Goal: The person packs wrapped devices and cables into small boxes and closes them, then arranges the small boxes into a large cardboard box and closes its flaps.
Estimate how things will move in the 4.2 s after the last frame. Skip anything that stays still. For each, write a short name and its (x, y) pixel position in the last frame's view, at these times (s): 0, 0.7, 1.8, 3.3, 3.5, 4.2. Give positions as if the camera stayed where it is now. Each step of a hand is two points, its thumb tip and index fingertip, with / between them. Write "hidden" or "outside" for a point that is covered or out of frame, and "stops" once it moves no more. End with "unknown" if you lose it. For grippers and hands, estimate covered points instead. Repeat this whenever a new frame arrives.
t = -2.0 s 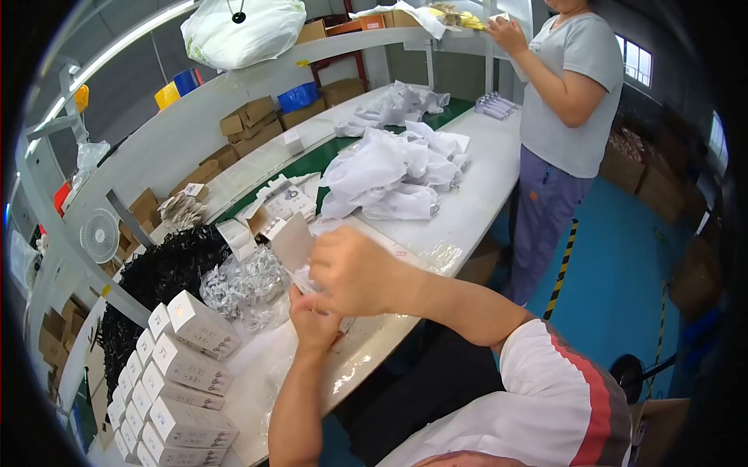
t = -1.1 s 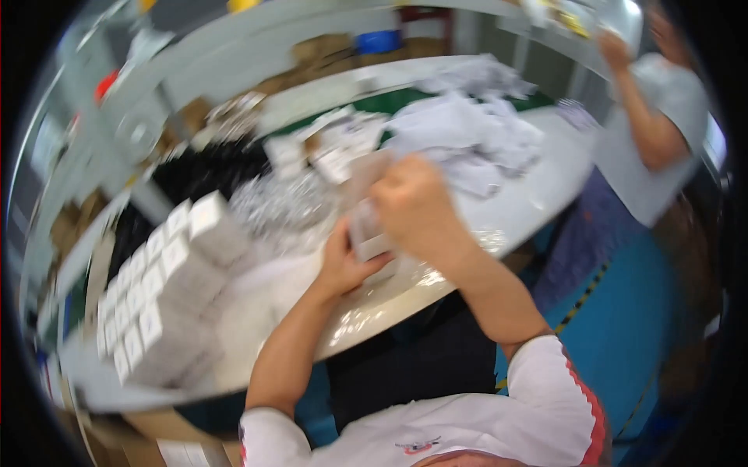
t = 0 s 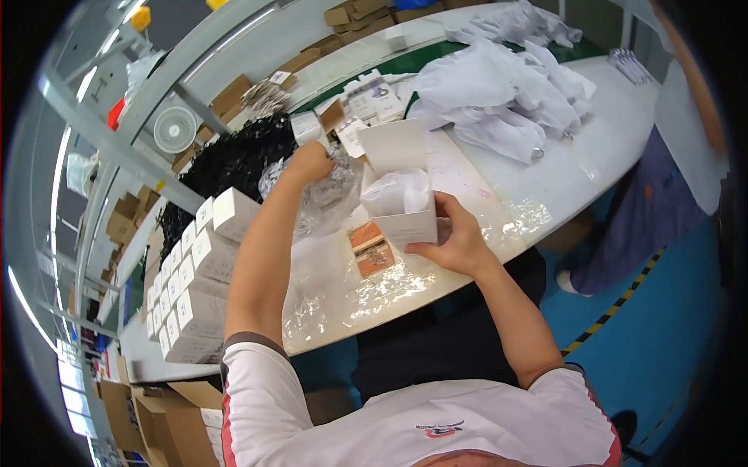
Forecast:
small white product box: (401, 204) (401, 203) (367, 213) (391, 223) (392, 228) (399, 212)
device in white wrapping: (397, 193) (398, 192) (367, 192) hidden hidden (399, 193)
coiled white USB cable: (327, 158) (307, 134) (397, 192) (379, 196) hidden hidden
left hand: (330, 165)/(325, 161) (303, 140)/(299, 130) (364, 201)/(312, 140) (377, 161)/(392, 167) (380, 161)/(393, 171) (357, 174)/(394, 164)
right hand: (407, 251)/(424, 196) (407, 250)/(425, 196) (411, 201)/(404, 156) (380, 202)/(369, 196) (380, 198)/(375, 195) (434, 177)/(417, 157)

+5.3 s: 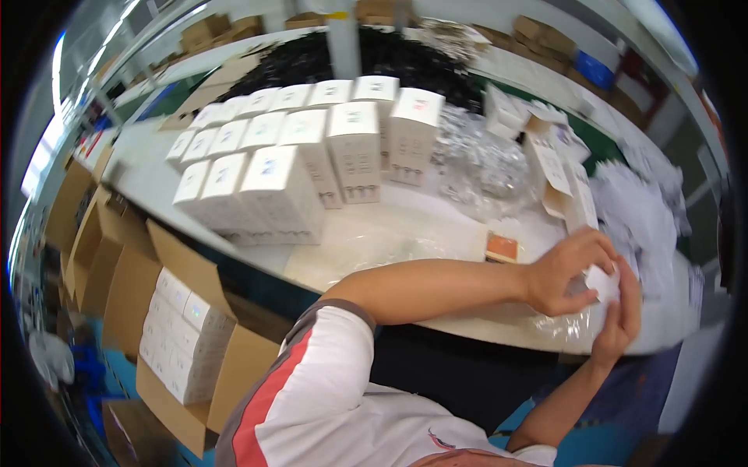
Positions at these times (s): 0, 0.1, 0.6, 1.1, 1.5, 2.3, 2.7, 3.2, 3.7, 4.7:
small white product box: (598, 284) (593, 289) (587, 279) (588, 282) (589, 275) (323, 199) stops
small white product box: (581, 198) (581, 198) (581, 198) (581, 198) (581, 198) (581, 198) (581, 198) (581, 198) (579, 195) (532, 284)
left hand: (589, 294)/(607, 272) (585, 295)/(610, 271) (590, 280)/(605, 258) (586, 312)/(602, 267) (576, 297)/(605, 271) (340, 181)/(326, 160) (401, 211)/(379, 174) (542, 280)/(549, 279) (532, 283)/(534, 277) (522, 336)/(553, 285)
right hand: (611, 298)/(620, 267) (596, 298)/(609, 269) (592, 290)/(607, 269) (588, 300)/(597, 280) (586, 304)/(604, 282) (545, 302)/(547, 299) (569, 337)/(584, 335) (593, 409)/(601, 412) (580, 223)/(586, 222) (625, 305)/(644, 245)

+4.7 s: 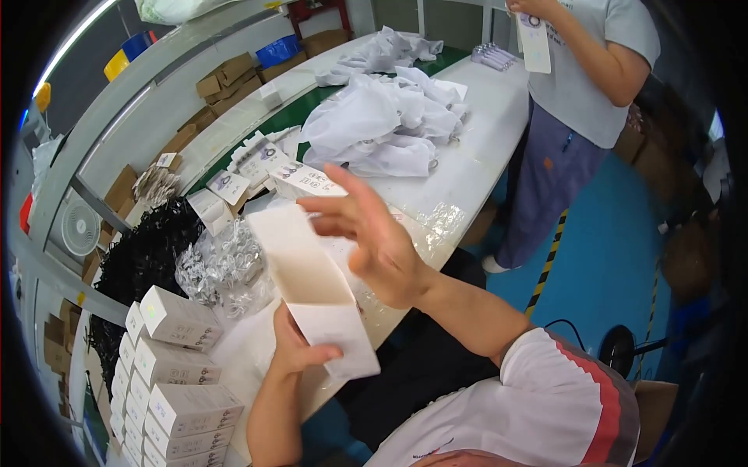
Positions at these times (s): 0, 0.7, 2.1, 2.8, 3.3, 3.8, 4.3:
small white product box: (321, 306) (283, 271) (287, 282) (292, 288) (285, 318) (280, 307) (261, 313)
device in white wrapping: (348, 119) (333, 135) (347, 245) (332, 249) (318, 263) (327, 267) (295, 245)
left hand: (343, 358)/(332, 285) (337, 299)/(314, 280) (313, 337)/(304, 278) (310, 349)/(302, 286) (352, 361)/(301, 252) (348, 360)/(298, 263) (300, 370)/(276, 316)
right hand: (337, 266)/(330, 171) (324, 131)/(317, 107) (347, 283)/(332, 253) (332, 256)/(321, 242) (320, 248)/(315, 257) (379, 276)/(370, 249) (325, 249)/(325, 237)

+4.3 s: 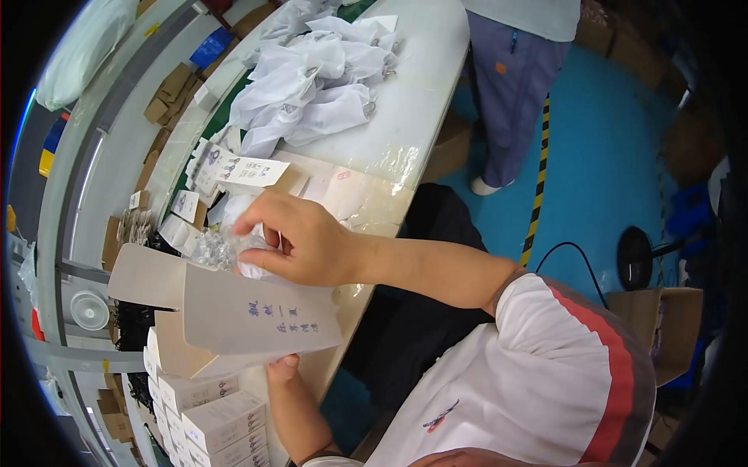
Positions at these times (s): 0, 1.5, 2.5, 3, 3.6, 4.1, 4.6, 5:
small white product box: (245, 315) (217, 259) (274, 257) (272, 257) (267, 257) (279, 271) (317, 200) (296, 227)
device in white wrapping: (255, 239) (303, 246) (190, 264) (211, 271) (251, 269) (278, 267) (322, 196) (291, 222)
left hand: (291, 361)/(258, 314) (268, 282)/(226, 270) (322, 274)/(274, 269) (324, 279)/(273, 270) (321, 293)/(273, 263) (325, 299)/(285, 265) (226, 281)/(219, 271) (178, 274)/(175, 273)
right hand: (249, 251)/(245, 239) (285, 202)/(268, 130) (169, 246)/(140, 203) (220, 287)/(213, 272) (260, 293)/(231, 254) (337, 303)/(290, 233) (329, 265)/(309, 211) (324, 275)/(304, 219)

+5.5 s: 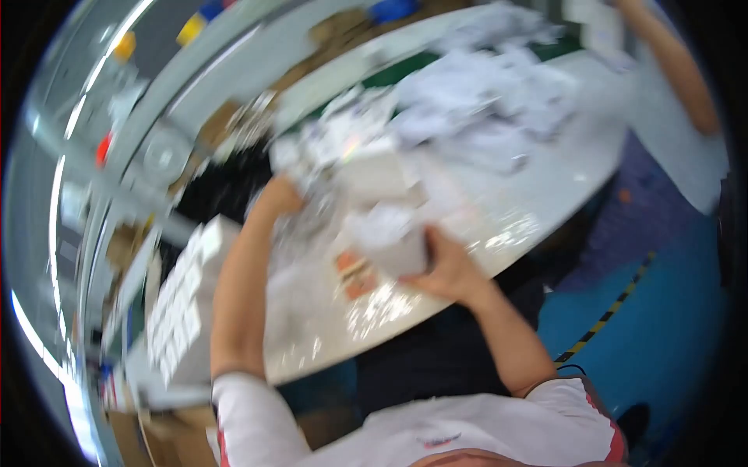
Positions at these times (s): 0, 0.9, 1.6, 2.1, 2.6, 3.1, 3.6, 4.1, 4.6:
small white product box: (388, 233) (391, 239) (328, 260) (372, 232) (380, 247) (376, 235) (372, 233) (358, 236) (369, 251)
device in white wrapping: (383, 225) (392, 224) (381, 228) (371, 232) (378, 246) (367, 257) (380, 236) (351, 233) hidden
coiled white USB cable: (302, 190) (314, 228) (339, 234) (425, 212) (379, 221) (351, 245) hidden hidden hidden
left hand: (301, 200)/(292, 192) (317, 234)/(307, 219) (337, 247)/(325, 231) (385, 234)/(362, 202) (385, 261)/(361, 256) (393, 251)/(345, 186) (373, 222)/(345, 180) (352, 222)/(352, 197) (362, 223)/(358, 211)
right hand: (402, 283)/(414, 232) (401, 290)/(416, 228) (364, 247)/(351, 223) (441, 214)/(444, 193) (407, 231)/(390, 217) (378, 246)/(366, 238) (370, 228)/(345, 222) (379, 242)/(366, 232) (391, 246)/(393, 236)

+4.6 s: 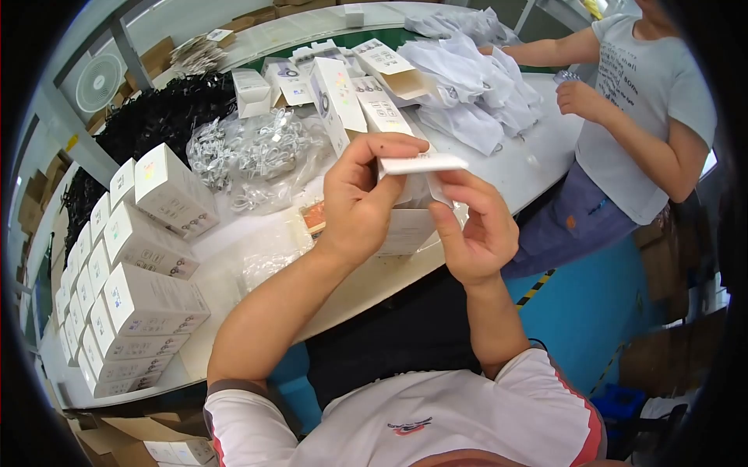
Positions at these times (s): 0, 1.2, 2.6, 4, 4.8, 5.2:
small white product box: (411, 204) (415, 199) (417, 204) (185, 222) (174, 229) (174, 229)
small white product box: (380, 107) (380, 107) (380, 107) (380, 107) (374, 100) (343, 122)
left hand: (400, 172)/(410, 155) (414, 202)/(418, 171) (436, 232)/(414, 182) (212, 248)/(153, 215) (332, 201)/(346, 169) (332, 207)/(261, 154)
right hand: (438, 201)/(445, 191) (423, 217)/(420, 182) (445, 210)/(436, 197) (393, 231)/(397, 230) (367, 126)/(370, 113) (373, 86)/(379, 88)

